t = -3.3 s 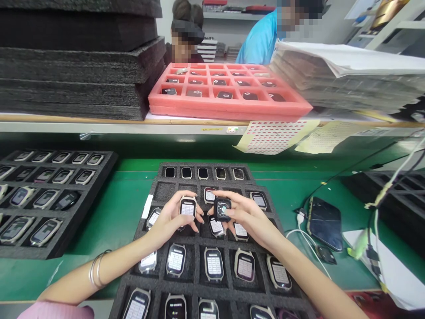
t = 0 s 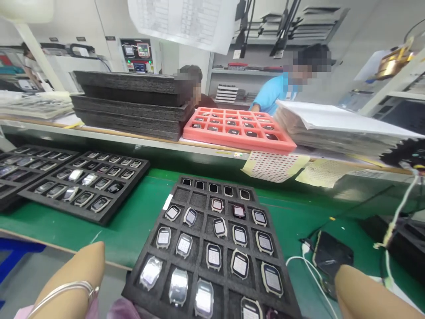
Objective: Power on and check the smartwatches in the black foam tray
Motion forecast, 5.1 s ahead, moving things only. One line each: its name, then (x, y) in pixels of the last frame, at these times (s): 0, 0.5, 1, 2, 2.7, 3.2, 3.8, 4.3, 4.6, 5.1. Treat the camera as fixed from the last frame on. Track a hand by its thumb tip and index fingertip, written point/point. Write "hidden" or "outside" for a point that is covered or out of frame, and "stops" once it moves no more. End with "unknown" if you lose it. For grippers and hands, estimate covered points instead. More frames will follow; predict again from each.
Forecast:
silver smartwatch: hidden hidden hidden (206, 193) (207, 195) (206, 197) (181, 193) stops
black smartwatch: hidden hidden (245, 196) (232, 198) (233, 206) (232, 206) (195, 193) (197, 198) hidden hidden
dark purple smartwatch: (238, 212) (238, 212) hidden hidden hidden hidden hidden (238, 211) (235, 213) (245, 204)

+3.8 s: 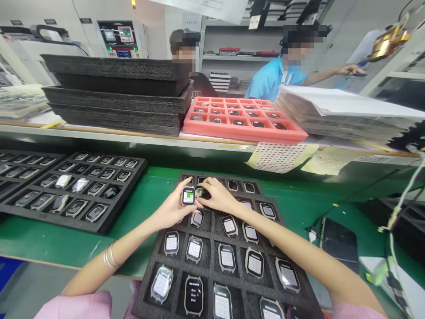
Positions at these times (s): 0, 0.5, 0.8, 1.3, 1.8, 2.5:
silver smartwatch: (225, 203) (225, 203) (225, 203) (227, 199) (231, 196) (230, 196)
dark purple smartwatch: hidden (246, 205) (242, 207) (254, 199) (255, 194) (251, 204)
left hand: (198, 205)/(194, 178) (198, 199)/(198, 188) (224, 208)/(224, 201) (231, 207)/(229, 196) (240, 210)/(236, 186) (235, 199)/(239, 184)
right hand: (200, 199)/(198, 187) (246, 207)/(241, 201) (244, 213)/(246, 208) (260, 209)/(254, 198) (262, 209)/(257, 180) (266, 194)/(252, 191)

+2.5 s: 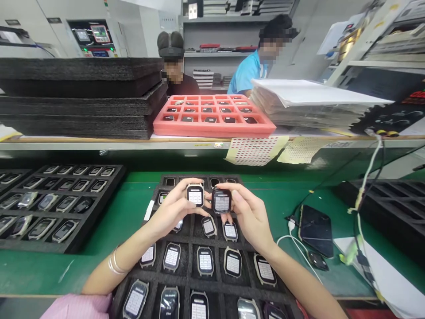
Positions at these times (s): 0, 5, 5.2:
silver smartwatch: (195, 196) (175, 203) (174, 202)
dark purple smartwatch: (222, 200) (259, 205) (214, 195)
left hand: (199, 198)/(204, 183) (182, 214)/(185, 179) (182, 212)/(184, 178)
right hand: (228, 191)/(217, 188) (263, 233)/(251, 193) (213, 202)/(211, 177)

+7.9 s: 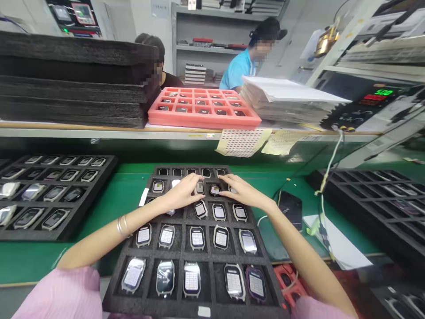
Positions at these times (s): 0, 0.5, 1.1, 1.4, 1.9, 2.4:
silver smartwatch: hidden (234, 191) (233, 183) (225, 175) (213, 171) (213, 174)
silver smartwatch: hidden (150, 209) (152, 204) (153, 193) (179, 165) (186, 174)
left hand: (204, 196)/(207, 181) (180, 197)/(186, 190) (147, 210)/(152, 203) (154, 203)/(156, 190) (185, 177)/(187, 157) (190, 184)/(193, 164)
right hand: (221, 194)/(217, 179) (234, 196)/(232, 188) (233, 182)/(229, 175) (220, 180)/(221, 169) (215, 168)/(211, 158) (221, 167)/(212, 163)

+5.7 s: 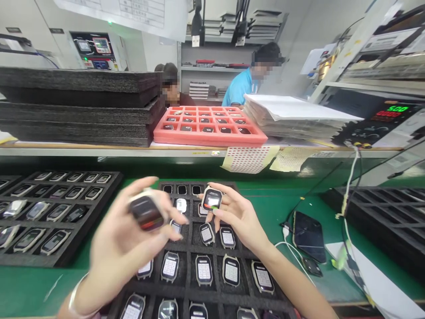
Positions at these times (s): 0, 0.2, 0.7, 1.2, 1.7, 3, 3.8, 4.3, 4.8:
silver smartwatch: (212, 199) (214, 202) (213, 205) (212, 208) (209, 210) (244, 211) stops
silver smartwatch: (147, 211) (183, 204) (188, 208) (185, 206) (181, 206) (153, 227) hidden hidden hidden
silver smartwatch: (175, 228) (175, 228) (175, 228) (175, 228) (175, 228) (175, 228) (169, 232) (180, 193) (189, 199)
silver smartwatch: (207, 234) (207, 234) (207, 234) (207, 234) (207, 234) (207, 234) (221, 211) (218, 197) (220, 202)
left hand: (166, 227)/(164, 192) (196, 210)/(193, 187) (193, 204)/(197, 187) (196, 213)/(193, 183) (188, 201)/(191, 184) (157, 237)/(163, 219) (169, 238)/(177, 223) (190, 204)/(187, 184) (194, 208)/(198, 188)
right hand: (214, 210)/(210, 184) (215, 206)/(211, 186) (213, 210)/(208, 189) (215, 210)/(208, 190) (211, 215)/(203, 193) (223, 233)/(214, 218) (219, 224)/(214, 194) (216, 208)/(213, 180) (227, 193)/(215, 185)

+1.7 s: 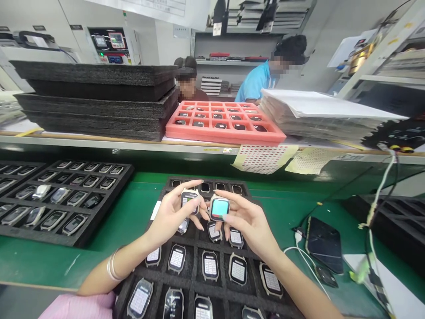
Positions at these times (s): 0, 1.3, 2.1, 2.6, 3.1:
silver smartwatch: (220, 208) (255, 212) stops
silver smartwatch: (190, 202) (161, 219) hidden hidden hidden
silver smartwatch: (183, 226) (183, 226) (180, 226) (198, 188) (206, 194)
silver smartwatch: (214, 231) (214, 231) (233, 209) (231, 195) (233, 200)
left hand: (200, 197)/(203, 181) (166, 229)/(172, 213) (178, 231)/(186, 218) (202, 200)/(199, 180) (205, 204)/(210, 185)
right hand: (223, 213)/(215, 190) (232, 232)/(224, 216) (230, 222)/(225, 192) (228, 206)/(225, 178) (240, 192)/(227, 183)

